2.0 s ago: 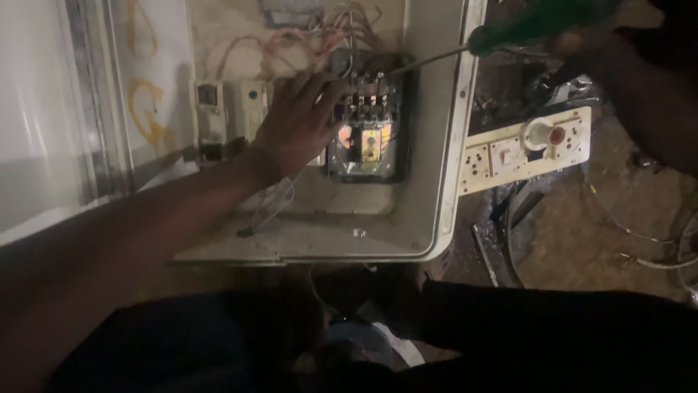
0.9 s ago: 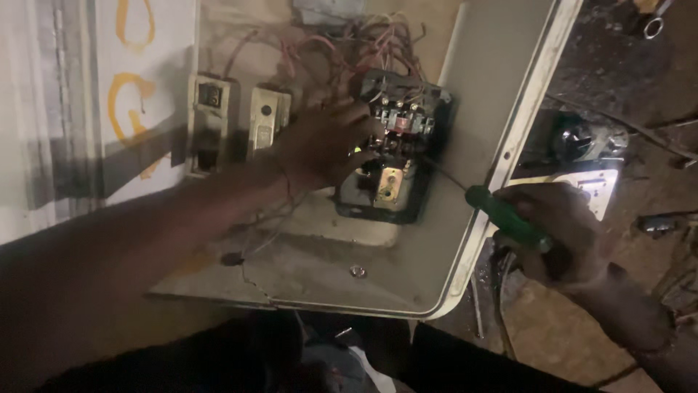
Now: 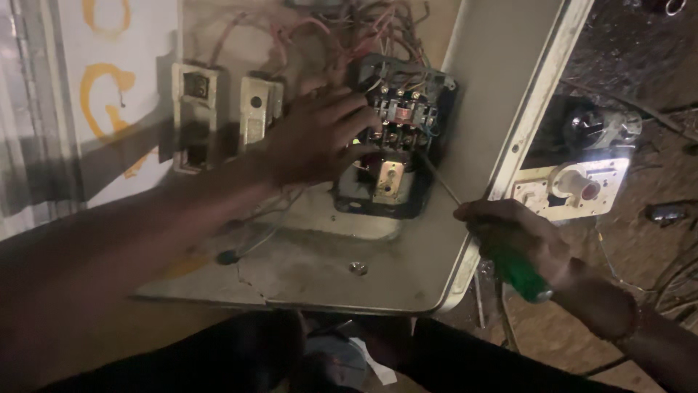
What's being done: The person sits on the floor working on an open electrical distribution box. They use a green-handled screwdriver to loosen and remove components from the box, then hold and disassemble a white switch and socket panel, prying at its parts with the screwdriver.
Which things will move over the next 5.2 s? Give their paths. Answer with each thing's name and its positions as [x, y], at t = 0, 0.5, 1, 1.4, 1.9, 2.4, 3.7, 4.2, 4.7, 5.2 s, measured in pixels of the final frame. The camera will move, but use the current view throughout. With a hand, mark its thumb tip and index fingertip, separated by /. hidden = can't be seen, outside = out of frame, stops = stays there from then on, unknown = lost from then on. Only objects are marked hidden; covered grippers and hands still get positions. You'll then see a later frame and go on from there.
green-handled screwdriver: [480, 229] [478, 223] [498, 204] [488, 255] [467, 233] [467, 234] [480, 219] [492, 219] [521, 178] [513, 183]
right hand: [552, 278]/[494, 224] [464, 222]/[467, 214] [506, 215]/[486, 187] [474, 274]/[480, 240] [455, 243]/[462, 222] [457, 252]/[457, 225] [467, 239]/[464, 216] [545, 237]/[490, 203] [524, 176]/[509, 162] [507, 185]/[493, 165]

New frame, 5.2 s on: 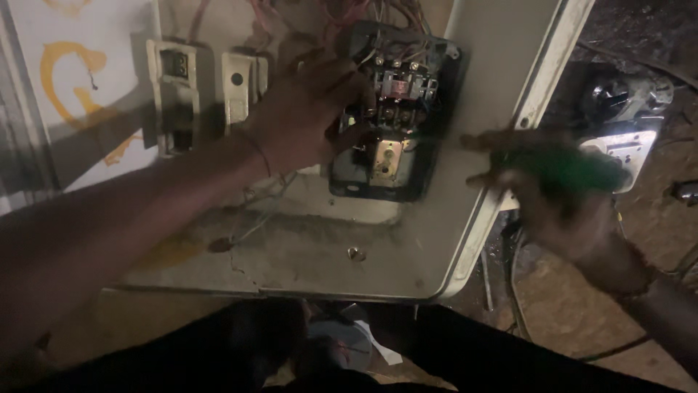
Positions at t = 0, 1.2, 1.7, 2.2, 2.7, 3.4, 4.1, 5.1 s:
green-handled screwdriver: [513, 159] [520, 180] [480, 177] [496, 156] [509, 161] [465, 208] [504, 168] [459, 223]
left hand: [366, 129]/[363, 93] [358, 127]/[357, 104] [367, 123]/[360, 97] [361, 119]/[360, 96] [366, 118]/[361, 96] [362, 120]/[360, 99] [359, 128]/[358, 112] [365, 135]/[363, 109]
right hand: [506, 162]/[491, 140] [628, 163]/[512, 179] [529, 209]/[487, 169] [483, 177]/[474, 145] [480, 195]/[480, 153] [460, 237]/[453, 209] [473, 236]/[464, 215] [504, 183]/[447, 184]

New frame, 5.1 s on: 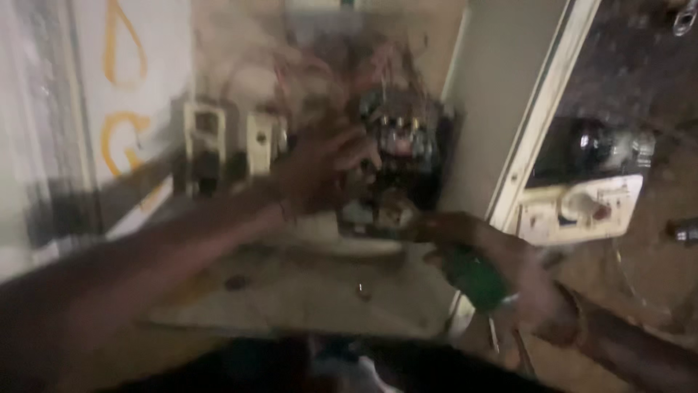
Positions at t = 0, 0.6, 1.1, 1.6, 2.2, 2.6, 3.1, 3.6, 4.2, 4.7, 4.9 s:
green-handled screwdriver: [453, 257] [521, 195] [469, 211] [467, 194] [503, 228] [666, 388] outside [519, 314] [538, 284] [536, 259] [537, 272]
white porcelain fuse carrier: hidden hidden hidden hidden hidden [312, 221] [312, 221] [278, 243] [326, 259] hidden hidden
left hand: [368, 177]/[367, 156] [369, 170]/[364, 153] [366, 174]/[364, 157] [368, 175]/[369, 148] [367, 185]/[366, 161] [339, 192]/[325, 150] [324, 201]/[296, 182] [306, 206]/[281, 215] [361, 236]/[341, 210] unknown
right hand: [489, 222]/[442, 222] [514, 205]/[514, 182] [494, 232]/[480, 188] [450, 211]/[472, 184] [537, 241]/[493, 209] outside outside [470, 306]/[597, 322] [492, 256]/[554, 249] [493, 244]/[554, 233] [496, 246]/[569, 243]

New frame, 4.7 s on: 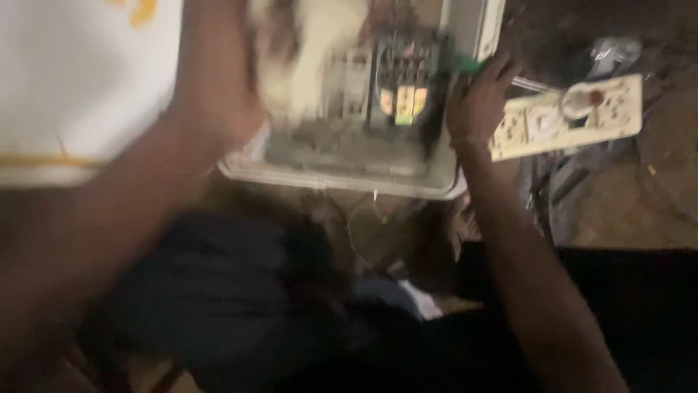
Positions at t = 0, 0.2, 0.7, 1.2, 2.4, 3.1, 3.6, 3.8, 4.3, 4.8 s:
green-handled screwdriver: [496, 76] [495, 81] [510, 79] [507, 56] [411, 48] [468, 57] [423, 70] [408, 77] [457, 74] [370, 65]
white porcelain fuse carrier: [300, 55] [250, 159] [289, 140] [270, 118] [113, 101] [186, 191] [238, 197] [250, 195] [259, 188] [210, 163]
left hand: outside [182, 74]/[257, 109] [274, 116]/[305, 138] [298, 124]/[299, 125] [101, 74]/[181, 88] [163, 114]/[212, 141] [222, 124]/[265, 117] [230, 118]/[265, 122] [244, 123]/[269, 114] [173, 122]/[221, 109]
right hand: [463, 72]/[502, 51] [462, 67]/[507, 47] [484, 77]/[506, 61] [466, 64]/[477, 36] [420, 24]/[412, 32] outside/[508, 44] [512, 14]/[454, 64] [486, 24]/[433, 62] [537, 29]/[498, 50] [350, 78]/[355, 65]

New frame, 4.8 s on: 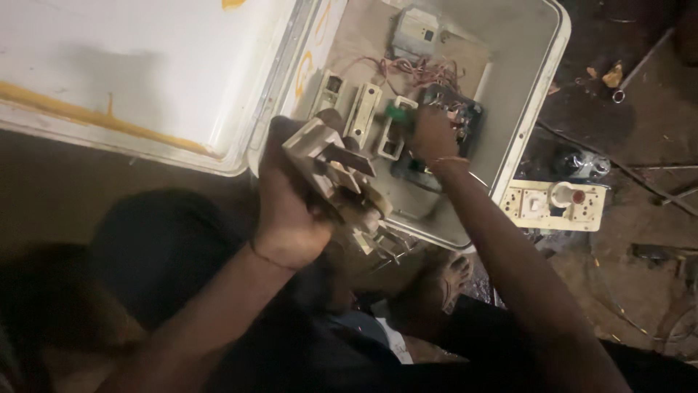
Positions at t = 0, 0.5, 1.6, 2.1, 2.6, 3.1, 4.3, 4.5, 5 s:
green-handled screwdriver: [420, 118] [427, 129] [494, 269] [507, 292] [542, 260] [499, 278] [481, 264] [485, 275] [513, 274]
white porcelain fuse carrier: [336, 180] [312, 163] [409, 253] [458, 302] [418, 271] [396, 236] [401, 221] [396, 218] [458, 217]
left hand: [283, 125]/[333, 128] [274, 108]/[319, 111] [395, 185]/[415, 190] [460, 224]/[477, 246] [392, 206]/[416, 214] [359, 183]/[388, 191] [366, 169]/[402, 171] [351, 172]/[388, 169] [463, 250]/[441, 162]
right hand: [399, 122]/[406, 113] [400, 126]/[400, 124] [478, 277]/[480, 249] [468, 282]/[485, 245] [492, 258]/[495, 239] [464, 283]/[462, 266] [444, 262]/[449, 244] [451, 269]/[453, 254] [475, 266]/[469, 260]

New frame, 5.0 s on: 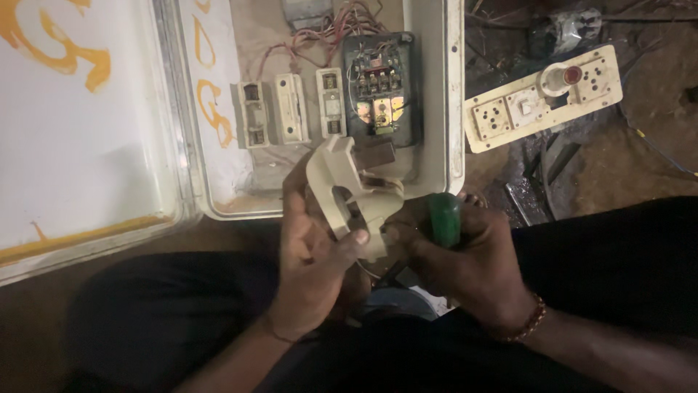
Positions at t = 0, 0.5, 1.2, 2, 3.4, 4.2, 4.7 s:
green-handled screwdriver: [445, 229] [448, 248] [450, 234] [436, 226] [439, 222] [432, 223] [431, 225]
left hand: [363, 235]/[321, 151] [352, 220]/[318, 148] [350, 223]/[319, 152] [347, 222]/[317, 162] [347, 224]/[314, 159] [342, 229]/[315, 160] [342, 228]/[313, 157]
right hand: [400, 237]/[398, 231] [407, 253]/[409, 252] [409, 246]/[410, 235] [401, 239]/[399, 188] [399, 242]/[414, 209] [393, 246]/[406, 195] [396, 246]/[425, 160]

